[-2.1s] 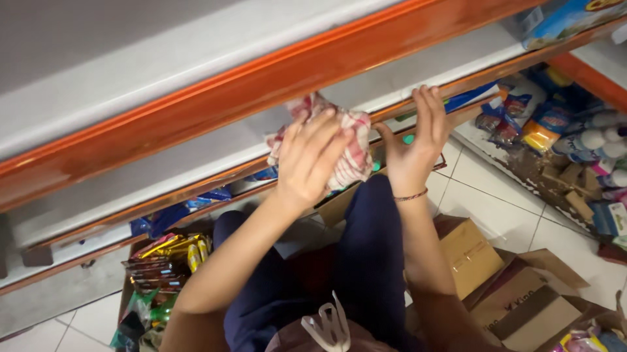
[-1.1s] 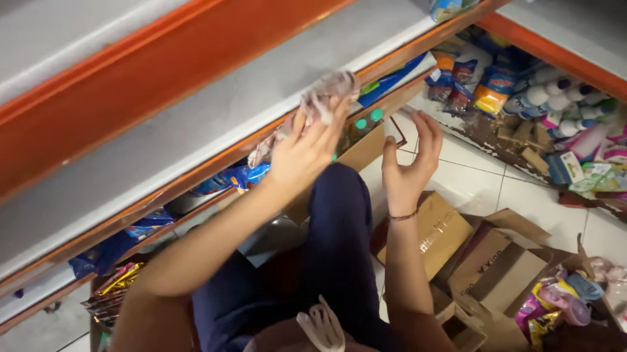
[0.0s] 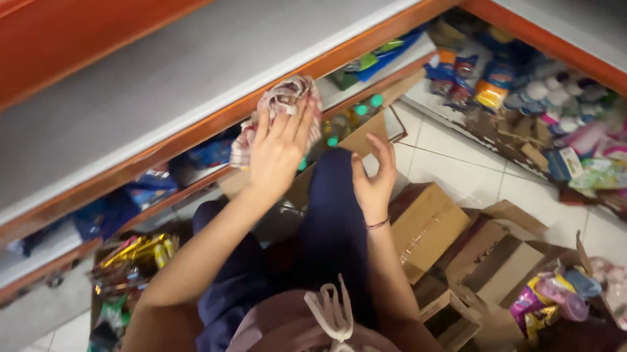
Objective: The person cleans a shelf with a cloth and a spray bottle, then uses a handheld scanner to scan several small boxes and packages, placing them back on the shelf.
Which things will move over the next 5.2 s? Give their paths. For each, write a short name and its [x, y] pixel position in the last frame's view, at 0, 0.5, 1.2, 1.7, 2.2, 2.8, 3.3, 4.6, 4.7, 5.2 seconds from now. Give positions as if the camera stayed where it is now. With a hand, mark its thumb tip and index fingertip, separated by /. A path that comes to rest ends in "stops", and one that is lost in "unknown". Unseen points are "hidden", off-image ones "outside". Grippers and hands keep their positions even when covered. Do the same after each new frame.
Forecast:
red and white checkered cloth: [279, 115] [216, 230] [136, 305] [122, 292] [131, 286] stops
green spray bottle: [138, 323] [138, 323] [139, 323] [143, 322] [146, 327] outside [231, 201] [271, 155] [270, 156] [259, 172]
left hand: [298, 136]/[307, 103] [253, 252]/[219, 223] [150, 320]/[126, 338] outside [122, 322]/[114, 331] outside [249, 246]/[239, 230] [278, 183]/[268, 178] [277, 185]/[264, 179] [229, 263]/[227, 244]
right hand: [355, 156]/[366, 136] [229, 216]/[214, 191] [132, 297]/[124, 285] [144, 302]/[115, 297] [163, 328]/[132, 316] [141, 351]/[107, 329] [254, 212]/[244, 195] [278, 178]/[290, 158] [278, 177]/[289, 158] [284, 173]/[289, 159]

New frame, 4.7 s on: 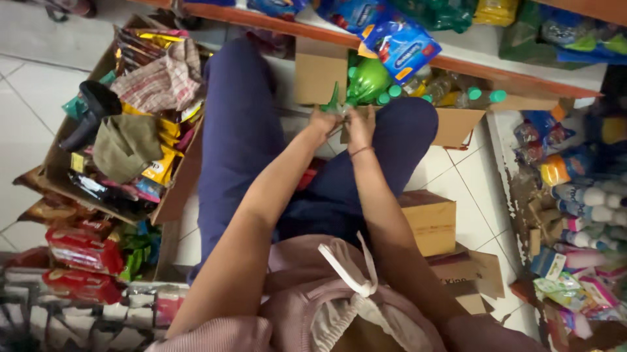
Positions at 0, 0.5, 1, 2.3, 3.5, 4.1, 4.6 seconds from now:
olive green cloth: [127, 146] [127, 146] [141, 147] [165, 137] stops
black handheld barcode scanner: [93, 110] [93, 110] [93, 110] [77, 189] [71, 180] [191, 159] [253, 171]
yellow Ultra Milk carton: [78, 162] [78, 162] [78, 162] [78, 162] [81, 128] [237, 86] [303, 98]
left hand: [345, 116]/[336, 100] [283, 147]/[289, 128] [168, 158]/[128, 141] [89, 183]/[85, 184] [91, 204]/[76, 169] [198, 199]/[194, 178] [254, 203]/[247, 194]
right hand: [352, 110]/[371, 102] [363, 111]/[375, 103] [246, 118]/[243, 99] [120, 169]/[105, 163] [99, 118]/[86, 92] [254, 80]/[241, 56] [335, 86]/[303, 59]

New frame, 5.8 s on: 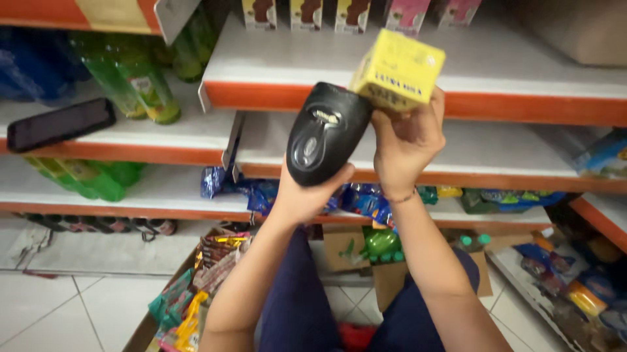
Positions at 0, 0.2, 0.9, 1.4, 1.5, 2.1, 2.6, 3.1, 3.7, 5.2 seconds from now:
black handheld barcode scanner: [327, 134] [343, 97] [365, 97] [343, 101] [302, 127] [190, 351] outside [174, 317] [176, 346] outside
yellow Ultra Milk carton: [397, 73] [392, 26] [390, 17] [393, 28] [382, 43] stops
yellow Ultra Milk carton: [133, 347] [133, 347] [133, 347] [133, 347] [133, 347] [133, 347] [133, 347] [133, 347] [148, 334] [132, 326]
left hand: [351, 170]/[336, 139] [364, 131]/[355, 108] [368, 133]/[365, 87] [351, 143]/[341, 107] [321, 161]/[308, 135] [208, 345]/[206, 346] [152, 345]/[151, 343] [180, 317]/[181, 311] [193, 345]/[191, 344] outside
right hand: [376, 111]/[399, 85] [388, 73]/[410, 45] [390, 86]/[403, 49] [388, 87]/[403, 59] [377, 95]/[397, 69] [208, 257]/[198, 242] [203, 326]/[185, 313] [216, 333]/[198, 327] [194, 317]/[187, 319] [176, 320]/[160, 312]

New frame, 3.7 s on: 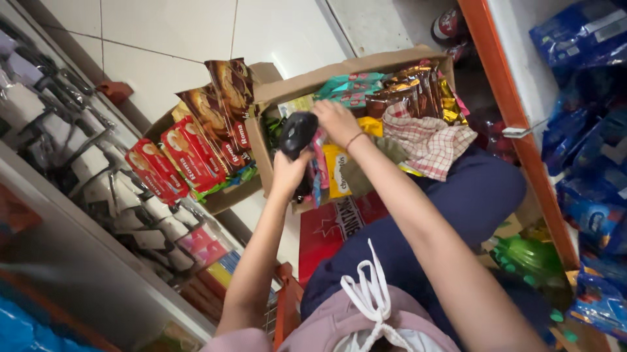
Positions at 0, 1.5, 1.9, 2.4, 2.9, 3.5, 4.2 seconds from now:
black handheld barcode scanner: [297, 135] [271, 144] [327, 155] [441, 227] [479, 301] [532, 348] outside
yellow Ultra Milk carton: [297, 106] [310, 104] [400, 174] [569, 276] outside outside outside
left hand: [311, 155]/[308, 149] [291, 160]/[286, 138] [326, 180]/[335, 155] [427, 262]/[467, 230] [461, 318]/[469, 303] outside/[546, 345] outside
right hand: [322, 120]/[316, 113] [322, 120]/[320, 96] [395, 165]/[385, 148] [503, 253]/[573, 239] [572, 315]/[578, 296] [580, 321]/[592, 305] outside

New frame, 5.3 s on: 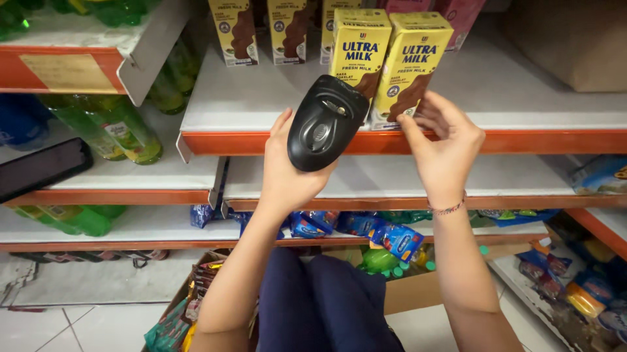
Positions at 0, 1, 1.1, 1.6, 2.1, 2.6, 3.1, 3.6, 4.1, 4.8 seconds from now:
black handheld barcode scanner: [326, 122] [288, 124] [271, 153] outside outside outside outside outside outside outside
yellow Ultra Milk carton: [409, 70] [363, 85] [356, 97] hidden hidden hidden hidden hidden hidden hidden
pink and blue Nextar box: hidden hidden hidden hidden hidden hidden hidden outside outside [158, 350]
left hand: [336, 153]/[334, 123] [303, 149]/[293, 130] [294, 168]/[282, 154] outside outside outside outside outside [182, 351]/[181, 348] outside
right hand: [403, 115]/[421, 88] [362, 112]/[389, 79] [359, 116]/[382, 82] [254, 243]/[253, 225] [194, 345]/[177, 337] outside/[176, 348] outside/[184, 351] [207, 346]/[187, 328] outside/[198, 346] outside/[165, 335]

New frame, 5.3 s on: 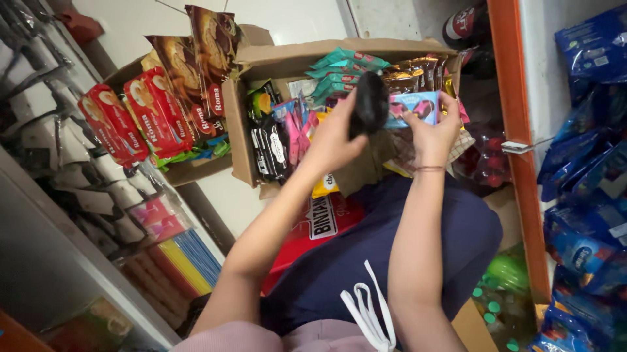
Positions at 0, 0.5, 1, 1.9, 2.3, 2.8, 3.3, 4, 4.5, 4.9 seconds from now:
black handheld barcode scanner: [369, 105] [384, 123] [358, 128] [369, 111] [369, 111] [353, 88] [353, 125] [444, 270] outside outside
yellow Ultra Milk carton: hidden hidden hidden [299, 85] [313, 110] [409, 94] [447, 140] [514, 217] outside outside
pink and blue Nextar box: [402, 110] [386, 108] [377, 100] [374, 87] stops
left hand: [365, 138]/[357, 86] [343, 114]/[344, 106] [310, 89]/[306, 90] [293, 107]/[286, 96] [304, 136]/[289, 118] [336, 122]/[347, 85] [346, 160]/[344, 137] [410, 283]/[410, 266] outside outside
right hand: [405, 111]/[431, 90] [376, 114]/[400, 81] [370, 114]/[388, 80] [325, 101]/[333, 83] [319, 101]/[317, 87] [429, 95]/[409, 67] [466, 145]/[456, 114] [544, 229]/[529, 196] outside outside

